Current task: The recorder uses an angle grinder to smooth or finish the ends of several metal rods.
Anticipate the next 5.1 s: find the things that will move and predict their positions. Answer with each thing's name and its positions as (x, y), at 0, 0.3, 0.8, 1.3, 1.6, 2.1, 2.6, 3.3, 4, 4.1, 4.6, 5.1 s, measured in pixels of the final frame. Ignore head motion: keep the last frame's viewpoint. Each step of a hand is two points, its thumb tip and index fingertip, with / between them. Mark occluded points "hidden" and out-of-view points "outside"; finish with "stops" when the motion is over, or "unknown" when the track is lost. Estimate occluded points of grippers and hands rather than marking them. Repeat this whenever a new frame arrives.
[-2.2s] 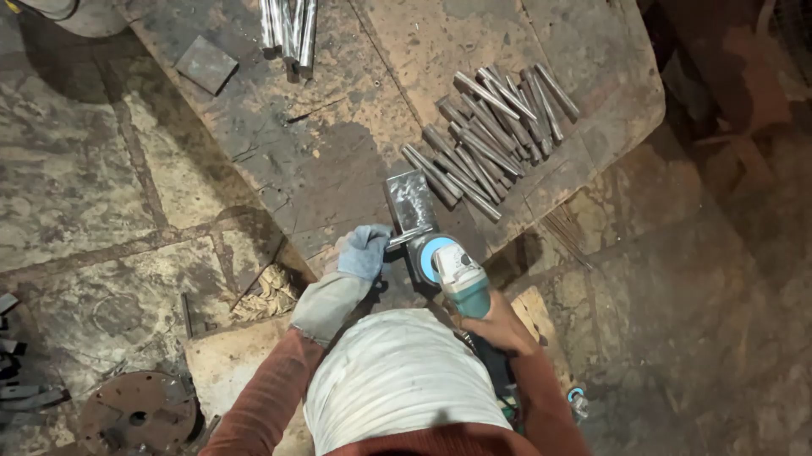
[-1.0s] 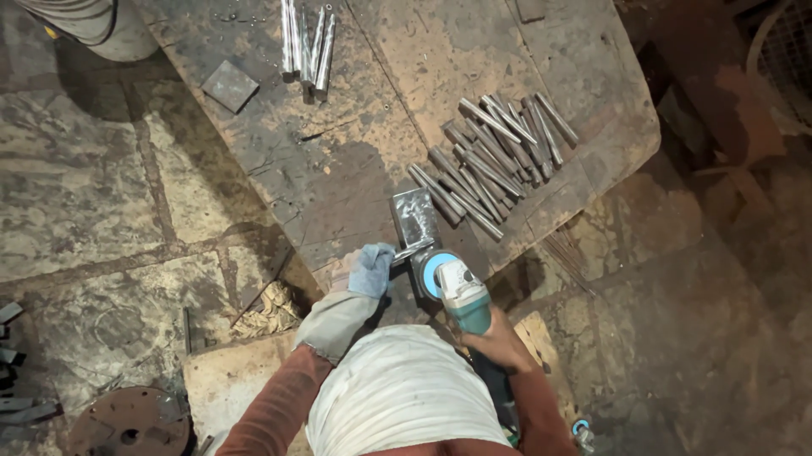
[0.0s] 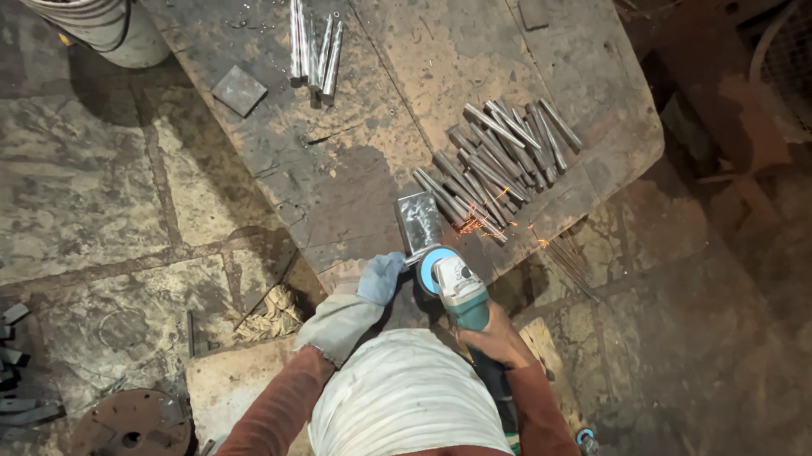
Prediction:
teal angle grinder with blue disc: (463, 295) (466, 298) (459, 293) (457, 288) (463, 288) (468, 298) (472, 298) (461, 301) (460, 298) (463, 297) (481, 306) (496, 299)
shiny metal rod: (415, 257) (414, 252) (414, 255) (410, 249) (400, 243) (387, 240) (366, 196) (280, 11) (267, 23) stops
left hand: (397, 259)/(393, 257) (395, 252)/(390, 255) (396, 264)/(387, 269) (386, 240)/(392, 253) (350, 237)/(379, 243) (358, 243)/(373, 255) (347, 215)/(350, 216) (278, 40)/(271, 30) (287, 51)/(288, 57) (317, 66)/(315, 72) (445, 114)/(439, 109) (427, 123)/(420, 105)
right hand: (457, 333)/(458, 308) (462, 338)/(463, 312) (458, 336)/(458, 310) (455, 327)/(456, 302) (459, 330)/(458, 312) (461, 339)/(468, 311) (462, 339)/(465, 320) (450, 337)/(461, 315) (448, 336)/(456, 322) (449, 335)/(458, 316) (469, 344)/(470, 330) (485, 338)/(489, 320)

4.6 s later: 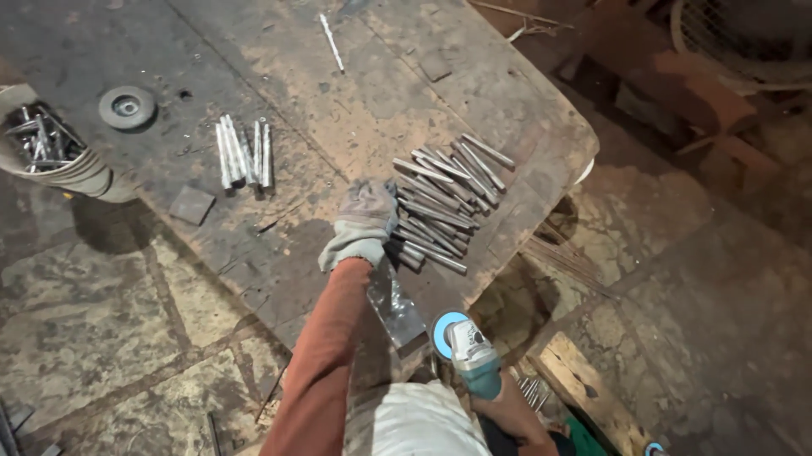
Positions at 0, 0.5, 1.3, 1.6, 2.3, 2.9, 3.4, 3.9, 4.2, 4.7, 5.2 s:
teal angle grinder with blue disc: (476, 360) (487, 350) (471, 367) (470, 379) (458, 353) (472, 335) (477, 325) (474, 319) (469, 330) (471, 335) (459, 318)
metal rod: hidden hidden (324, 290) (370, 315) (384, 323) (403, 334) (408, 330) (403, 318) (406, 325) stops
left hand: (389, 194)/(384, 190) (350, 220)/(342, 207) (329, 297)/(324, 300) (339, 323)/(349, 320) (370, 348)/(371, 354) (386, 359)/(388, 356) (392, 352)/(393, 354) (396, 353)/(398, 352) (391, 354)/(395, 350) (390, 357)/(397, 359) (395, 352)/(399, 354)
right hand: (472, 403)/(472, 388) (485, 393)/(488, 373) (470, 411)/(468, 394) (465, 427)/(470, 408) (455, 398)/(456, 377) (475, 376)/(476, 352) (481, 367)/(481, 349) (480, 361)/(478, 343) (471, 373)/(472, 356) (470, 377)/(475, 351) (461, 360)/(464, 329)

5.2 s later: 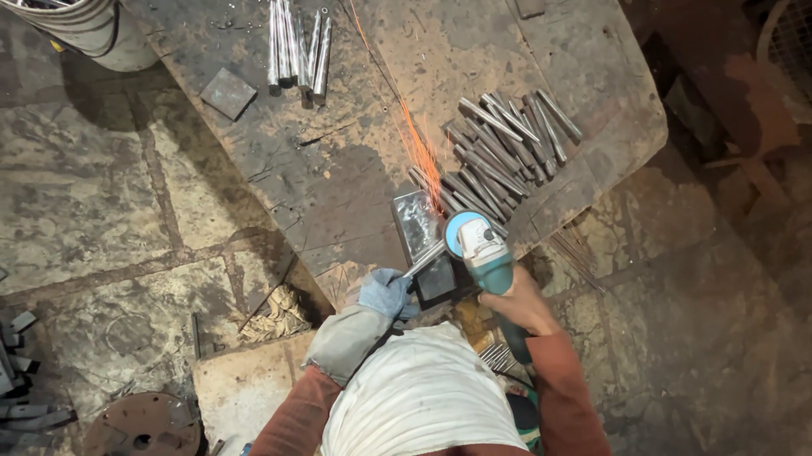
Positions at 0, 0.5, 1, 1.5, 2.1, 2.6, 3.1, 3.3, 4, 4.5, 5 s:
teal angle grinder with blue disc: (487, 257) (481, 253) (476, 255) (478, 252) (473, 247) (477, 242) (478, 244) (458, 257) (492, 287) (471, 288) (469, 293)
metal rod: (424, 261) (423, 263) (422, 266) (422, 263) (419, 262) (421, 258) (421, 259) (415, 266) (417, 264) (411, 272) (409, 276)
right hand: (482, 297)/(489, 269) (475, 293)/(481, 276) (472, 295)/(476, 277) (476, 292)/(479, 277) (471, 289)/(481, 275) (475, 285)/(481, 273) (474, 285)/(481, 269) (462, 299)/(470, 275) (484, 328)/(485, 299) (467, 329)/(469, 301) (465, 334)/(467, 311)

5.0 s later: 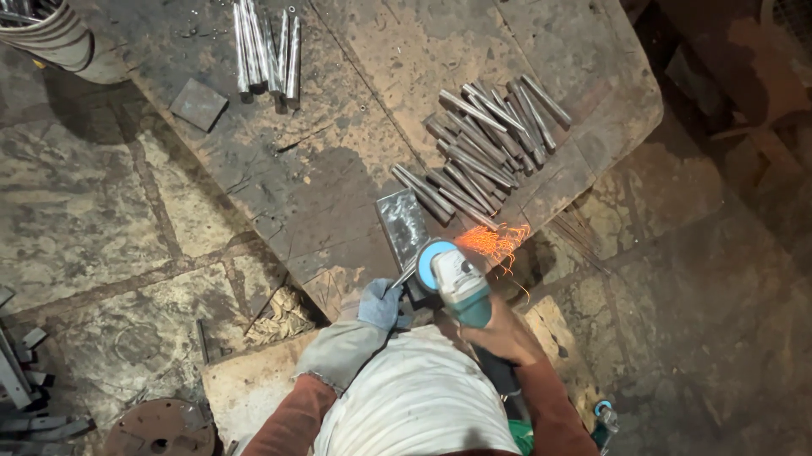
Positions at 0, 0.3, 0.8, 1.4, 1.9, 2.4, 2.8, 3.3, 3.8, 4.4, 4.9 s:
teal angle grinder with blue disc: (464, 290) (467, 286) (458, 295) (466, 284) (476, 273) (492, 272) (489, 275) (490, 261) (481, 257) (465, 263) (459, 266)
metal rod: (406, 274) (407, 272) (408, 269) (413, 262) (412, 257) (419, 257) (423, 264) (428, 265) (426, 267) (421, 267) (416, 271)
left hand: (398, 286)/(399, 288) (397, 288)/(398, 290) (395, 290)/(400, 295) (400, 294)/(398, 298) (397, 287)/(399, 290) (396, 277)/(401, 279) (404, 283)/(406, 283) (416, 285)/(412, 282) (418, 286)/(414, 284) (415, 281)/(408, 282) (412, 279)/(408, 280)
right hand: (462, 332)/(464, 308) (464, 328)/(476, 302) (460, 338)/(464, 298) (463, 327)/(462, 303) (468, 311)/(472, 283) (483, 314)/(486, 295) (482, 317)/(488, 295) (484, 302)/(490, 274) (476, 298)/(487, 263) (464, 306)/(470, 281) (460, 308)/(466, 277)

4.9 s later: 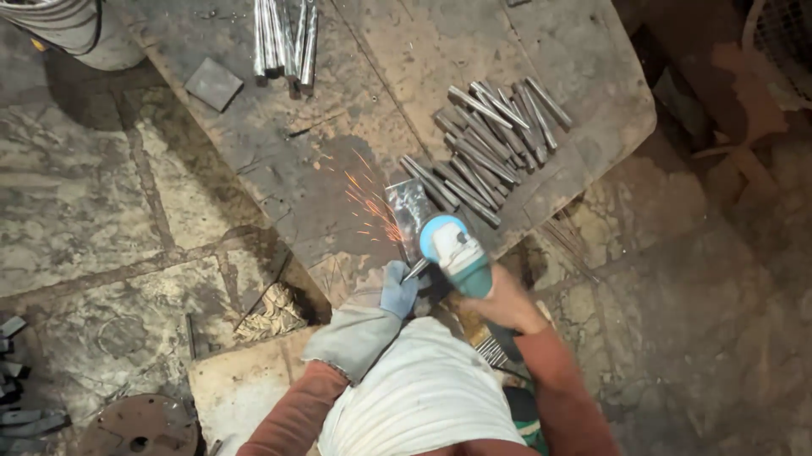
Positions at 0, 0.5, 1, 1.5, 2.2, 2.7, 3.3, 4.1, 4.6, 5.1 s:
teal angle grinder with blue disc: (463, 261) (466, 265) (461, 264) (457, 264) (464, 255) (456, 266) (498, 274) (459, 293) (469, 284) (484, 276)
right hand: (463, 303)/(469, 273) (461, 306)/(464, 270) (463, 307)/(467, 267) (460, 308)/(465, 282) (465, 296)/(474, 270) (462, 311)/(465, 279) (491, 313)/(495, 292) (461, 333)/(471, 297) (469, 327)/(469, 300) (487, 318)/(483, 284)

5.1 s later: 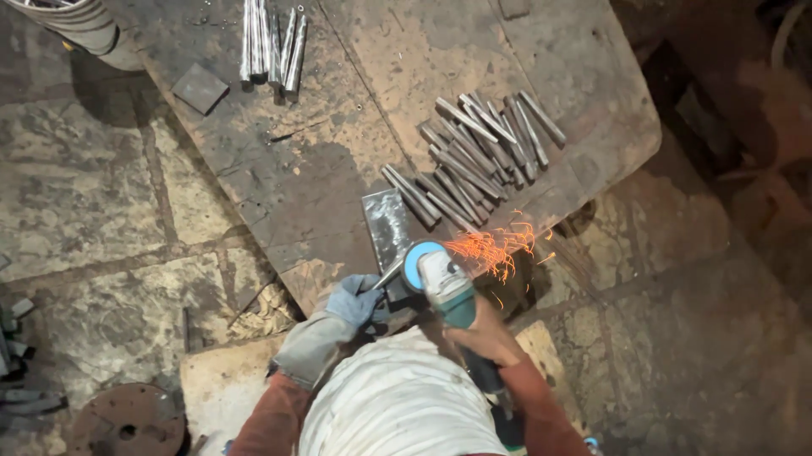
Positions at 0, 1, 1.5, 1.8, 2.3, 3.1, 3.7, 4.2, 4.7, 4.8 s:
teal angle grinder with blue disc: (448, 290) (430, 303) (448, 294) (447, 309) (459, 276) (438, 266) (427, 268) (424, 271) (418, 273) (411, 278)
right hand: (445, 334)/(446, 298) (420, 348)/(425, 325) (437, 337)/(439, 316) (439, 350)/(442, 322) (451, 317)/(462, 292) (428, 306)/(442, 279) (421, 311)/(436, 285) (422, 314)/(427, 287) (418, 317)/(424, 283) (414, 321)/(431, 276)

